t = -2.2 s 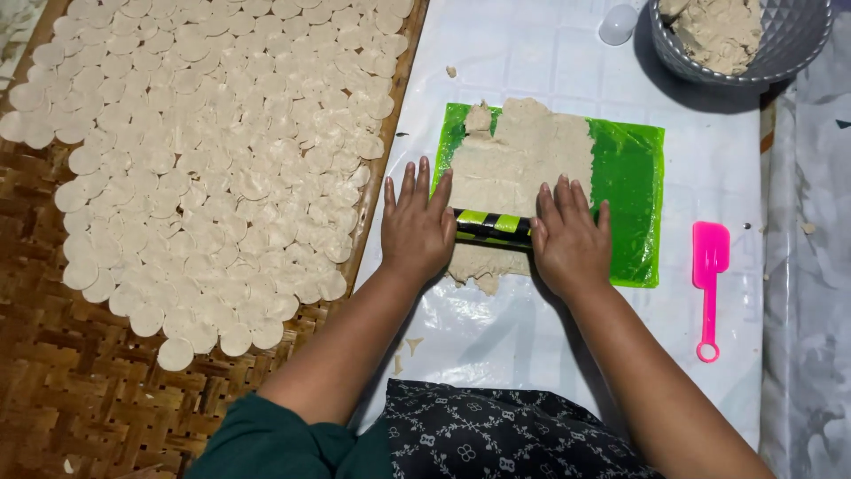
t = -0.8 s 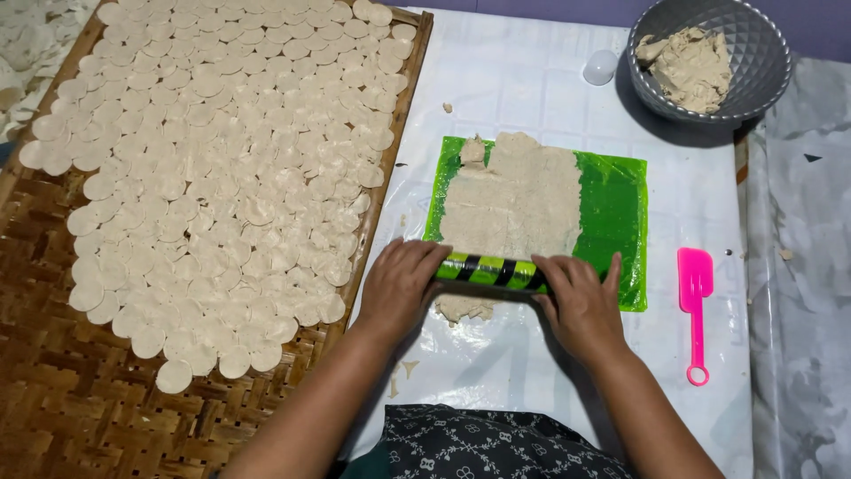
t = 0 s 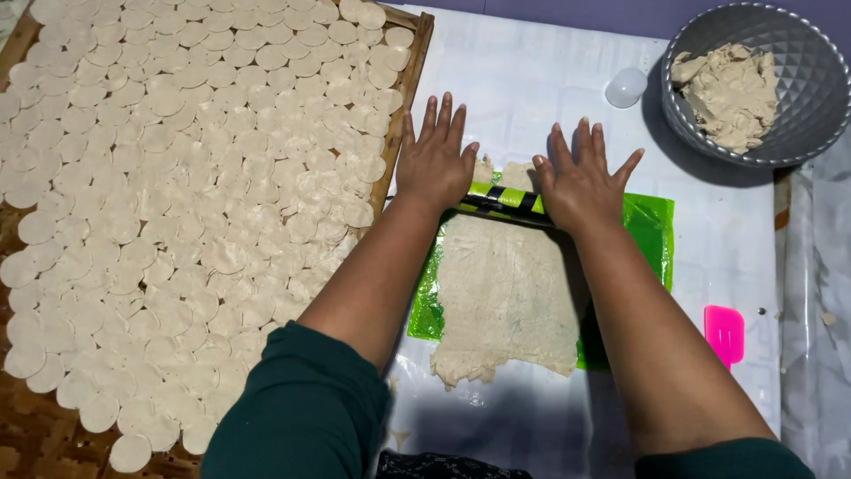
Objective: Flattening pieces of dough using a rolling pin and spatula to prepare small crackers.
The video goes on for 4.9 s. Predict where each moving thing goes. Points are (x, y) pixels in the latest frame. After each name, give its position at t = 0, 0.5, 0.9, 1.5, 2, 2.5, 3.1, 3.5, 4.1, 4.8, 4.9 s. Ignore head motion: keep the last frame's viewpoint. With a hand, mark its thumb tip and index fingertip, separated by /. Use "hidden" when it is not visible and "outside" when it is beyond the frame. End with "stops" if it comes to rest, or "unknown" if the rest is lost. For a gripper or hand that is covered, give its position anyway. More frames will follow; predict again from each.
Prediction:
green and black striped rolling pin: (505, 202) (495, 229) (485, 242) (624, 231) (493, 219) (510, 245) (522, 180) (514, 178) (516, 260) (524, 176) (523, 169)
left hand: (475, 144)/(461, 104) (468, 176)/(454, 137) (471, 176)/(464, 162) (470, 223)/(472, 215) (446, 202)/(443, 177) (462, 240)/(448, 195) (477, 122)/(465, 91) (458, 100)/(454, 65) (443, 252)/(425, 215) (455, 100)/(434, 76) (453, 91)/(430, 67)
right hand: (539, 159)/(556, 128) (521, 221)/(535, 179) (518, 273)/(523, 233) (646, 292)/(672, 251) (528, 248)/(523, 204) (516, 274)/(543, 225) (543, 131)/(563, 119) (539, 208)/(548, 172) (515, 271)/(548, 224) (536, 120)/(550, 99) (541, 101)/(567, 95)

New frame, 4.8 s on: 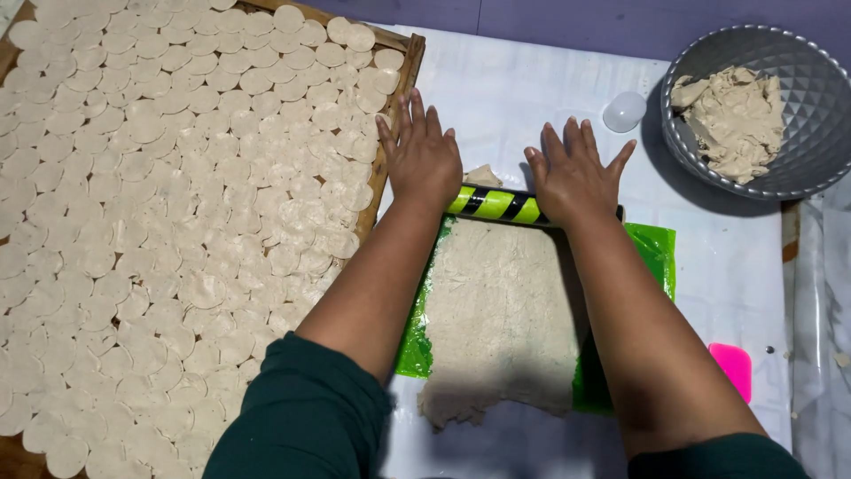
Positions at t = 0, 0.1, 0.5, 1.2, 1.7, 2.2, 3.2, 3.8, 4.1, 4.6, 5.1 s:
green and black striped rolling pin: (521, 208) (520, 199) (516, 210) (509, 231) (512, 176) (510, 190) (498, 396) (503, 390) (503, 348) (498, 405) (558, 390)
left hand: (450, 131)/(428, 104) (448, 121)/(424, 95) (445, 137)/(423, 105) (437, 192)/(420, 155) (443, 100)/(415, 71) (414, 155)/(384, 112) (424, 389)/(416, 336) (433, 384)/(426, 334) (438, 308)/(426, 268) (436, 401)/(424, 350) (444, 457)/(428, 406)
right hand: (534, 151)/(547, 128) (539, 132)/(565, 124) (528, 161)/(544, 130) (508, 219)/(539, 183) (529, 105)/(549, 116) (528, 234)/(547, 200) (507, 417)/(542, 367) (513, 406)/(549, 352) (538, 321)/(557, 279) (524, 413)/(562, 366) (597, 463)/(636, 435)

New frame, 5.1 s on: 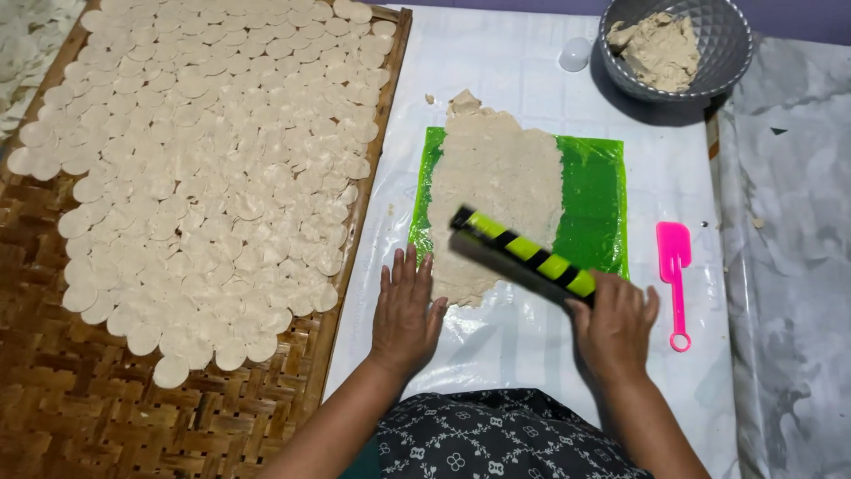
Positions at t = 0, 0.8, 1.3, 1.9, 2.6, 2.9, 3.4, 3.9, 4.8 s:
green and black striped rolling pin: (535, 258) (695, 222) stops
pink plastic spatula: (675, 274) (670, 250) (513, 265) (515, 270) (536, 145) (474, 103) (544, 108) (596, 263) (613, 302)
ragged dough trimming: hidden hidden hidden (461, 283) (461, 283) (461, 283) (461, 283) (455, 285) (419, 273)
left hand: (444, 300)/(426, 253) (446, 310)/(452, 289) (443, 307)/(453, 286) (438, 307)/(449, 287) (434, 310)/(450, 285) (431, 308)/(447, 281) (430, 309)/(444, 285) (443, 302)/(439, 280) (421, 264)/(418, 259)
right hand: (569, 303)/(596, 272) (663, 273)/(675, 254) (496, 275)/(503, 268) (502, 277)/(510, 271) (531, 150)/(534, 147) (465, 116)/(471, 111) (535, 125)/(537, 117) (601, 272)/(601, 265) (594, 293)/(593, 282)

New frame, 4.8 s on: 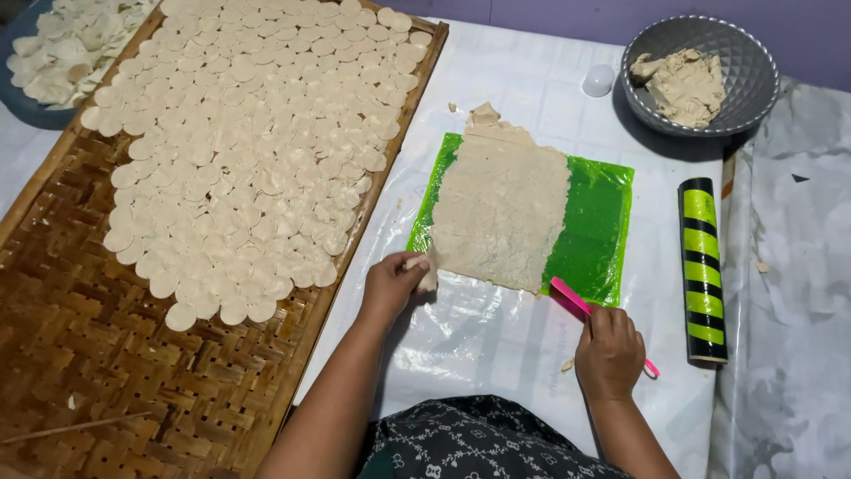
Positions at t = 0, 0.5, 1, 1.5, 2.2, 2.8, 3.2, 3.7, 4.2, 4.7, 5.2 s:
green and black striped rolling pin: (702, 270) (702, 270) (702, 270) (691, 271) (458, 225) (458, 216) (475, 192) (457, 207) (463, 222) (447, 253) (444, 266)
pink plastic spatula: (593, 318) (589, 319) (595, 315) (556, 314) stops
ragged dough trimming: (424, 271) (419, 213) (423, 215) hidden hidden hidden hidden hidden hidden hidden hidden
left hand: (426, 263)/(425, 259) (414, 218)/(408, 211) (414, 226)/(410, 216) (453, 232)/(433, 199) (395, 186)/(398, 160) (423, 169)/(417, 152) (438, 126)/(423, 108) (418, 162)/(406, 135) (421, 166)/(407, 137) (404, 219)/(398, 190) (394, 271)/(395, 240)
right hand: (590, 320)/(590, 308) (586, 322)/(587, 310) (590, 324)/(594, 299) (666, 306)/(706, 300) (497, 255)/(491, 216) (480, 202)/(494, 179) (503, 140)/(513, 144) (467, 208)/(486, 173) (492, 182)/(501, 161) (472, 244)/(491, 209) (489, 289)/(482, 252)

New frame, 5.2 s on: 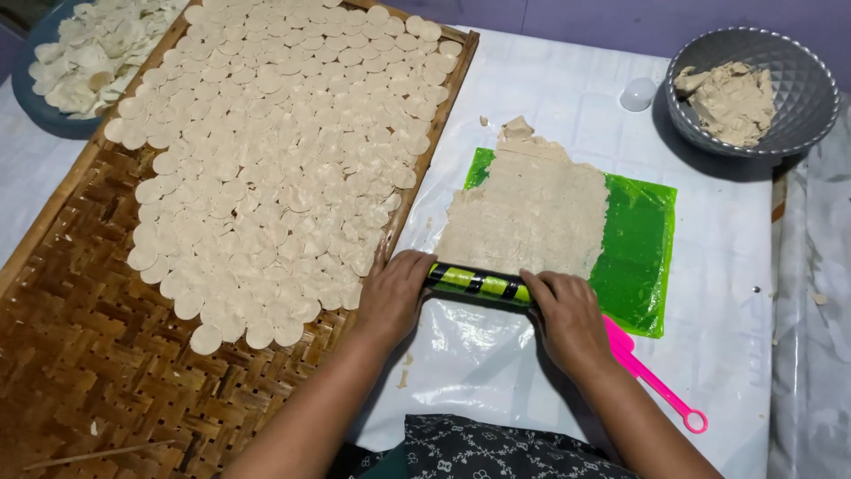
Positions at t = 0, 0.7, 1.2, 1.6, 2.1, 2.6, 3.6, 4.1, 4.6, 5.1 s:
green and black striped rolling pin: (483, 285) (509, 186) (509, 184) (504, 204) (519, 163) (515, 162) (499, 223) (495, 248) (502, 280) (484, 314)
left hand: (430, 289)/(431, 257) (469, 143)/(461, 121) (464, 147)/(452, 121) (452, 196)/(438, 166) (474, 106)/(457, 85) (475, 112)/(455, 90) (462, 147)/(440, 118) (446, 203)/(440, 171) (444, 250)/(434, 217) (405, 309)/(425, 278)
right hand: (532, 310)/(524, 271) (540, 165)/(550, 144) (538, 159)/(550, 135) (518, 222)/(544, 186) (544, 121)/(562, 101) (537, 132)/(554, 106) (541, 186)/(548, 167) (522, 229)/(527, 203) (510, 286)/(533, 244) (537, 334)/(521, 299)

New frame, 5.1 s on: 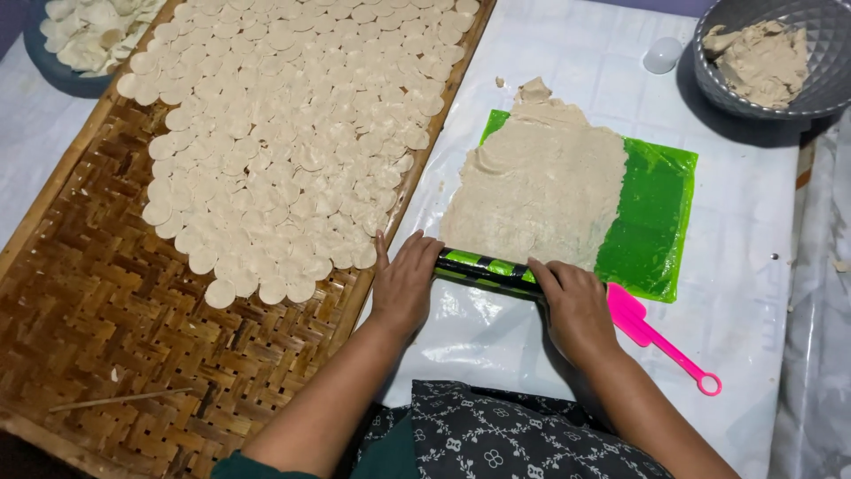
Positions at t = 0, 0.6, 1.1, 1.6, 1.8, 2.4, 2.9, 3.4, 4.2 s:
green and black striped rolling pin: (495, 273) (527, 231) (520, 266) (679, 234) (710, 242) (731, 261) stops
pink plastic spatula: (653, 335) (653, 335) (653, 335) (653, 335) (653, 335) (637, 308) (493, 244) (608, 284) (640, 352)
left hand: (415, 270)/(436, 240) (496, 174)/(480, 145) (478, 248)/(468, 209) (481, 275)/(473, 235) (471, 276)/(468, 249) (454, 274)/(461, 251) (454, 274)/(461, 252) (453, 273)/(459, 252) (458, 251)/(456, 244)
right hand: (549, 296)/(533, 261) (564, 203)/(572, 173) (534, 280)/(553, 234) (683, 285)/(722, 254) (710, 294)/(750, 271) (615, 297)/(628, 288) (466, 247)/(475, 244) (575, 282)/(582, 279) (619, 337)/(624, 334)

